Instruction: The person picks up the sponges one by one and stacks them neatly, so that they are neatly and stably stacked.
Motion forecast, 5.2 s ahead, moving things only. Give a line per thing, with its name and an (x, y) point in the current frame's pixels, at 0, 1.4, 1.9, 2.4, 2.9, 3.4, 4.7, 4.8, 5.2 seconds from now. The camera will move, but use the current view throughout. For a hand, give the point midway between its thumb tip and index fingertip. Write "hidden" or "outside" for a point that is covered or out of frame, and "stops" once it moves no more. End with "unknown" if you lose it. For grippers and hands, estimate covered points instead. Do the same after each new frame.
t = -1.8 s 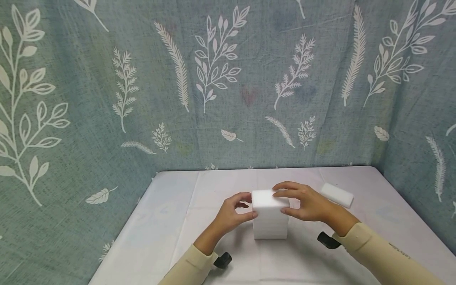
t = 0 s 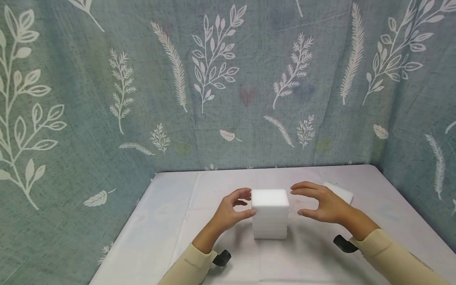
white rectangular sponge: (338, 192) (335, 194) (335, 193) (334, 193) (335, 193) (336, 194) (311, 179) (309, 178) (308, 177)
right hand: (285, 202) (325, 196) (326, 195) (325, 194) (329, 197) (330, 199) (308, 186) stops

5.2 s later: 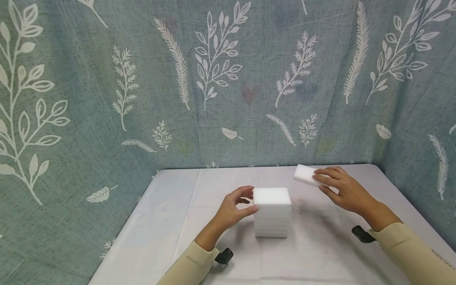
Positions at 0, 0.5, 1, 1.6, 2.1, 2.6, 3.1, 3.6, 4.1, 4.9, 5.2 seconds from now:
white rectangular sponge: (311, 176) (308, 176) (301, 176) (289, 179) (283, 182) (277, 188) (273, 192) stops
right hand: (308, 183) (305, 181) (298, 181) (287, 185) (281, 188) (275, 193) (271, 196) stops

